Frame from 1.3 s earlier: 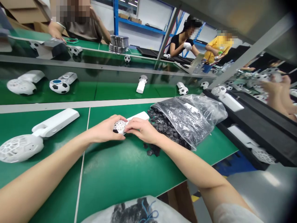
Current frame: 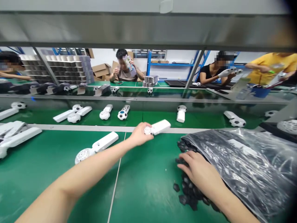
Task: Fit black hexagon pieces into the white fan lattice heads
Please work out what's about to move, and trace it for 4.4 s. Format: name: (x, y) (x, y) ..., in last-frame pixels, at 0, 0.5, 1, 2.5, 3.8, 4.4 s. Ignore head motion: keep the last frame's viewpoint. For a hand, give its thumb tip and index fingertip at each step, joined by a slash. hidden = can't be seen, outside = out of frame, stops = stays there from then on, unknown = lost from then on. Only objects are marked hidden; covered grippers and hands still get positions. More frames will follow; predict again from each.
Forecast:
white handheld fan with lattice head: (156, 128) (211, 126) stops
white handheld fan with lattice head: (106, 112) (109, 113) (131, 128) (160, 162) (154, 155) (157, 155)
left hand: (152, 137)/(151, 128) (125, 111)/(123, 108) (135, 133)/(132, 126) (166, 172)/(163, 156) (157, 167)/(160, 148) (162, 169)/(162, 152)
right hand: (178, 163)/(177, 159) (182, 161)/(177, 161) (182, 157)/(180, 159) (166, 169)/(167, 157) (166, 166)/(164, 165) (167, 160)/(169, 161)

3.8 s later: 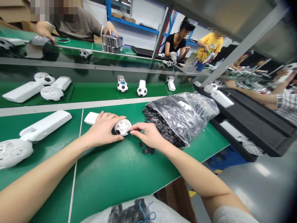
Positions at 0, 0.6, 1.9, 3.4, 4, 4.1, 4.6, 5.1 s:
white handheld fan with lattice head: (116, 125) (119, 124) (120, 120) (122, 122) stops
black hexagon piece: hidden hidden hidden hidden (129, 126) (129, 127) (125, 127) (123, 127)
left hand: (123, 135)/(126, 118) (128, 136)/(127, 122) (126, 135)/(129, 127) (115, 136)/(124, 123) (118, 135)/(125, 122) (118, 135)/(124, 122) (123, 135)/(125, 123) (124, 131)/(125, 123)
right hand: (131, 132)/(129, 132) (132, 127)/(134, 128) (126, 132)/(130, 132) (147, 129)/(147, 131) (130, 130)/(127, 131) (131, 131)/(125, 131) (127, 130)/(127, 131) (125, 128)/(124, 129)

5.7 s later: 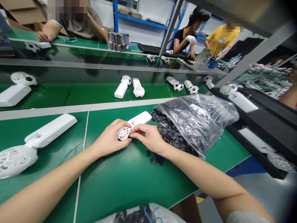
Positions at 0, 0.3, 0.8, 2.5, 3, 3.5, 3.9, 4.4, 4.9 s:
white handheld fan with lattice head: (131, 127) (131, 127) (131, 128) (131, 88) stops
white handheld fan with lattice head: (138, 88) (138, 88) (138, 88) (180, 88) (130, 138) (123, 138) stops
black hexagon piece: hidden hidden hidden hidden hidden (138, 136) (127, 142) (127, 142) (124, 139)
left hand: (129, 139)/(132, 128) (128, 138)/(131, 129) (131, 139)/(132, 129) (174, 91)/(171, 82) (132, 149)/(134, 132) (135, 146)/(129, 122) (131, 148)/(130, 125) (130, 145)/(130, 126) (120, 137)/(130, 123)
right hand: (131, 135)/(130, 135) (130, 135)/(129, 134) (129, 135)/(129, 135) (158, 130)/(154, 127) (157, 125)/(155, 126) (141, 136)/(140, 137) (130, 143)/(131, 143) (129, 145)/(134, 134) (152, 136)/(151, 135)

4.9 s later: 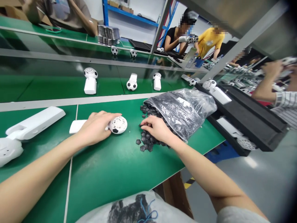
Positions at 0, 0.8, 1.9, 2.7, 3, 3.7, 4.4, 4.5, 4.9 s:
white handheld fan with lattice head: (111, 126) (109, 122) (113, 122) (112, 117) (112, 118) (114, 120) (110, 122) (110, 122) (112, 120)
black hexagon piece: (115, 131) (111, 127) (111, 130) hidden hidden hidden hidden hidden hidden
left hand: (111, 128)/(121, 116) (109, 127)/(121, 114) (124, 135)/(122, 117) (121, 136)/(124, 123) (122, 133)/(124, 124) (124, 136)/(119, 119) (107, 135)/(119, 122) (106, 134)/(119, 122) (115, 135)/(117, 121)
right hand: (142, 127)/(141, 126) (136, 123)/(133, 124) (137, 118)/(137, 117) (125, 131)/(124, 130) (122, 130)/(124, 130) (139, 143)/(139, 146) (123, 134)/(120, 133) (122, 133)/(118, 130) (117, 130)/(116, 131)

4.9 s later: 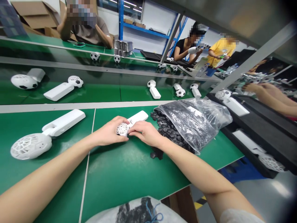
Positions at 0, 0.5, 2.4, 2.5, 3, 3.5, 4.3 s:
white handheld fan with lattice head: (129, 125) (126, 123) (147, 90) stops
white handheld fan with lattice head: (28, 79) (28, 79) (115, 115) (120, 120) (134, 127) (132, 130) (130, 130)
left hand: (128, 139)/(130, 125) (127, 135)/(130, 128) (115, 125)/(123, 115) (119, 128)/(124, 117) (138, 131)/(129, 121) (138, 135)/(130, 124) (138, 138)/(134, 121)
right hand: (130, 134)/(129, 135) (125, 133)/(130, 130) (164, 136)/(161, 130) (162, 149)/(159, 140) (153, 137)/(152, 137) (150, 146)/(147, 144) (136, 136)/(138, 135)

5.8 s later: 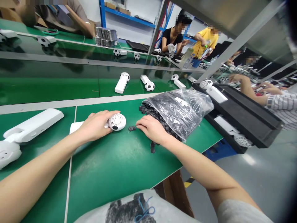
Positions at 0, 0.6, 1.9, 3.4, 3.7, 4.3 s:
white handheld fan with lattice head: (110, 124) (111, 123) (111, 124) (116, 122) (116, 119) (118, 120)
left hand: (114, 127)/(119, 112) (111, 129)/(121, 114) (123, 135)/(122, 117) (124, 136)/(125, 125) (120, 133)/(123, 120) (114, 132)/(120, 118)
right hand: (137, 126)/(136, 127) (134, 128)/(131, 128) (137, 126)/(136, 126) (131, 122)/(133, 120) (139, 124)/(139, 124) (134, 125)/(130, 124)

